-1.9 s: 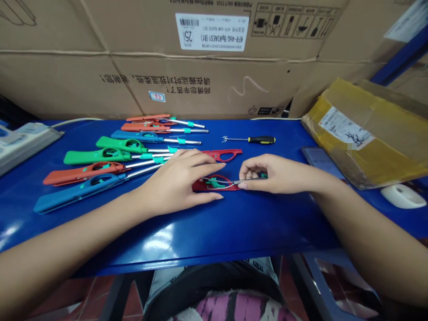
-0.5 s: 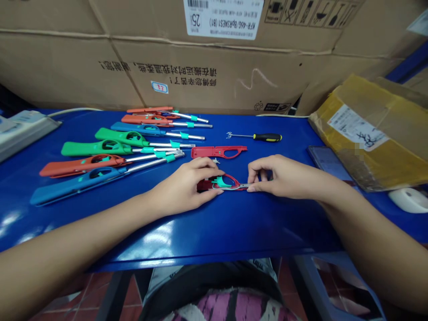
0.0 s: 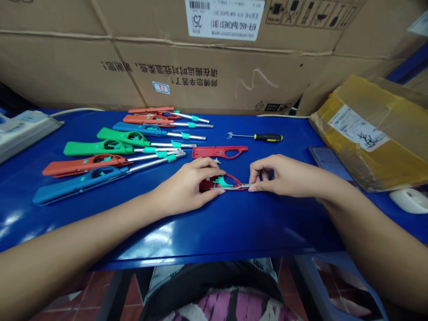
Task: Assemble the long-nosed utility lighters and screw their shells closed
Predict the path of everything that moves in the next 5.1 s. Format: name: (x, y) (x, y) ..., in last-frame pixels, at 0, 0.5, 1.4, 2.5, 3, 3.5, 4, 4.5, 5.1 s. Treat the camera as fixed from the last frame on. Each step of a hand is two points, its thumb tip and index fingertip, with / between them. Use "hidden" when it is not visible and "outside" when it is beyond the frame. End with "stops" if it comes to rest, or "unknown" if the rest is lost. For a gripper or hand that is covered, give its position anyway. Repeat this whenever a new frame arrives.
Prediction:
small clear gas tank: (215, 161) (215, 161) (215, 161) (204, 162) (203, 163) (207, 178) (207, 182) (207, 176) (207, 180)
left hand: (223, 190)/(230, 175) (226, 189)/(230, 174) (227, 189)/(233, 175) (216, 161)/(224, 154) (204, 165)/(205, 163) (206, 183)/(207, 180) (210, 191)/(217, 179) (206, 187)/(229, 182) (203, 190)/(228, 183)
right hand: (248, 190)/(252, 189) (248, 186)/(256, 186) (241, 186)/(248, 176) (239, 168)/(252, 178) (235, 188)/(235, 184) (236, 187)/(230, 178) (234, 183)/(232, 178) (240, 180)/(240, 180) (238, 179)/(237, 179)

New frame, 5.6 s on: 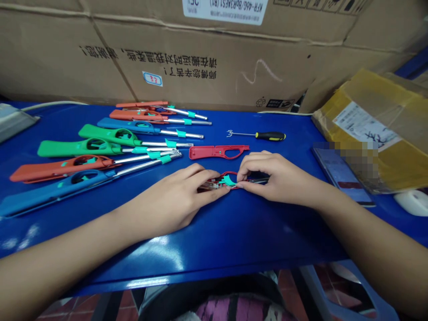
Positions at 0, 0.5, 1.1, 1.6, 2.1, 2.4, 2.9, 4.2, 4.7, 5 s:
red lighter body with green trigger and metal nozzle: (229, 180) (235, 186) stops
small clear gas tank: (207, 185) (208, 186) (202, 180) (204, 188) (201, 173) (203, 173) (196, 177) (200, 182) (186, 168) (193, 172)
left hand: (201, 198)/(232, 189) (212, 191)/(219, 186) (209, 185)/(208, 177) (210, 193)/(218, 188) (211, 172)/(212, 172) (211, 182)/(213, 159) (196, 180)/(200, 178) (206, 190)/(207, 181) (190, 154)/(200, 154) (203, 160)/(212, 155)
right hand: (240, 183)/(242, 186) (239, 188)/(235, 185) (231, 191)/(231, 191) stops

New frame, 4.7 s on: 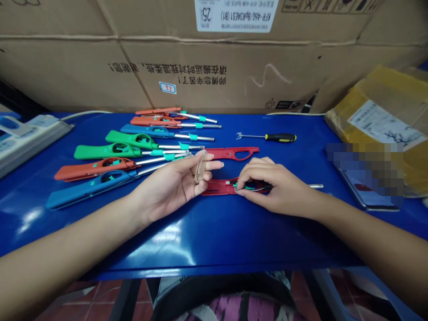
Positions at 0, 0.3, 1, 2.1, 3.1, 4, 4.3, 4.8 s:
small clear gas tank: (200, 169) (207, 171) (216, 178) (216, 186) stops
left hand: (203, 155)/(213, 155) (215, 160)/(224, 156) (222, 185)/(232, 178) (227, 189)/(237, 184) stops
right hand: (240, 192)/(242, 194) (241, 192)/(242, 193) (239, 187)/(239, 189) (239, 188)/(243, 180) (238, 188)/(242, 183) (237, 188)/(241, 183) (237, 186)/(240, 182) (242, 181)/(242, 179)

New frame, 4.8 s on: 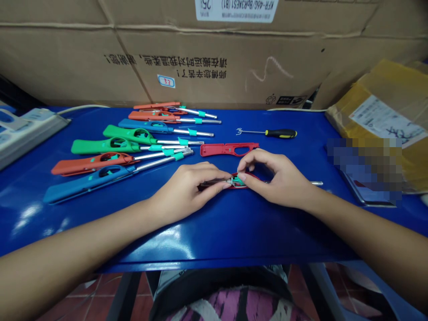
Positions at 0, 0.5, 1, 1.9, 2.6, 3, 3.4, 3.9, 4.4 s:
left hand: (228, 186)/(235, 179) (228, 186)/(234, 182) (228, 186)/(234, 183) (230, 187)/(235, 184) (229, 185)/(234, 179) (228, 185)/(236, 180) (228, 189)/(237, 183) (225, 185)/(232, 176) (221, 180)/(223, 179)
right hand: (242, 176)/(241, 174) (238, 183)/(240, 186) (237, 182)/(239, 186) (237, 183)/(239, 188) (237, 183)/(240, 186) (236, 182)/(240, 186) (236, 185)/(240, 188) (234, 188)/(235, 182) (234, 181)/(234, 182)

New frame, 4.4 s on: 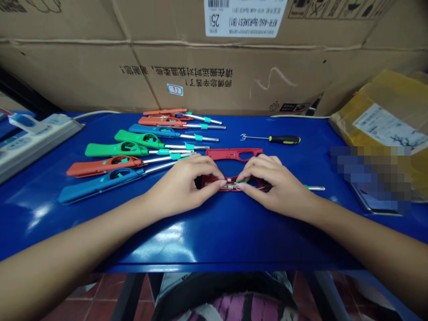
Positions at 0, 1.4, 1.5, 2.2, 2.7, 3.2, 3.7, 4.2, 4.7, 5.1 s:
small clear gas tank: (219, 185) (226, 186) (227, 187) (229, 186) (228, 186) (225, 185) stops
left hand: (226, 184)/(228, 183) (228, 183)/(229, 181) (228, 183)/(230, 180) (231, 185)/(236, 181) (230, 185)/(235, 178) (227, 183)/(234, 177) (230, 188)/(237, 178) (231, 185)/(236, 176) (216, 160)/(219, 156) (216, 159)/(218, 149)
right hand: (239, 185)/(239, 186) (241, 184)/(241, 183) (242, 183)/(241, 183) (244, 182)/(242, 179) (266, 167)/(267, 169) (284, 187)/(286, 185) (275, 185)/(288, 183) (261, 181)/(272, 179) (262, 154)/(254, 143) (261, 155)/(263, 154)

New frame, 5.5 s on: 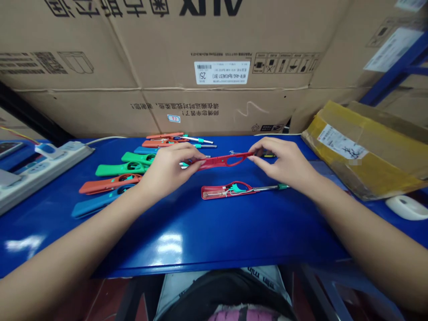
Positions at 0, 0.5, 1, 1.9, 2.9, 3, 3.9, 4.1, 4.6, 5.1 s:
red lighter body with green trigger and metal nozzle: (236, 189) (237, 189) (240, 190) (237, 194) (238, 195) stops
red lighter shell cover: (224, 160) (236, 178) (234, 178) (230, 186) (230, 188) stops
left hand: (205, 159)/(206, 162) (210, 185)/(221, 183) (217, 190)/(219, 178) (212, 195)/(216, 189) (213, 196)/(217, 189) (214, 197)/(217, 189) stops
right hand: (253, 158)/(250, 156) (242, 183)/(238, 179) (242, 185)/(236, 173) (241, 194)/(233, 182) (241, 193)/(230, 184) (240, 194)/(230, 184) (242, 195)/(232, 186) (241, 196)/(232, 185) (240, 196)/(231, 186) (243, 198)/(235, 189)

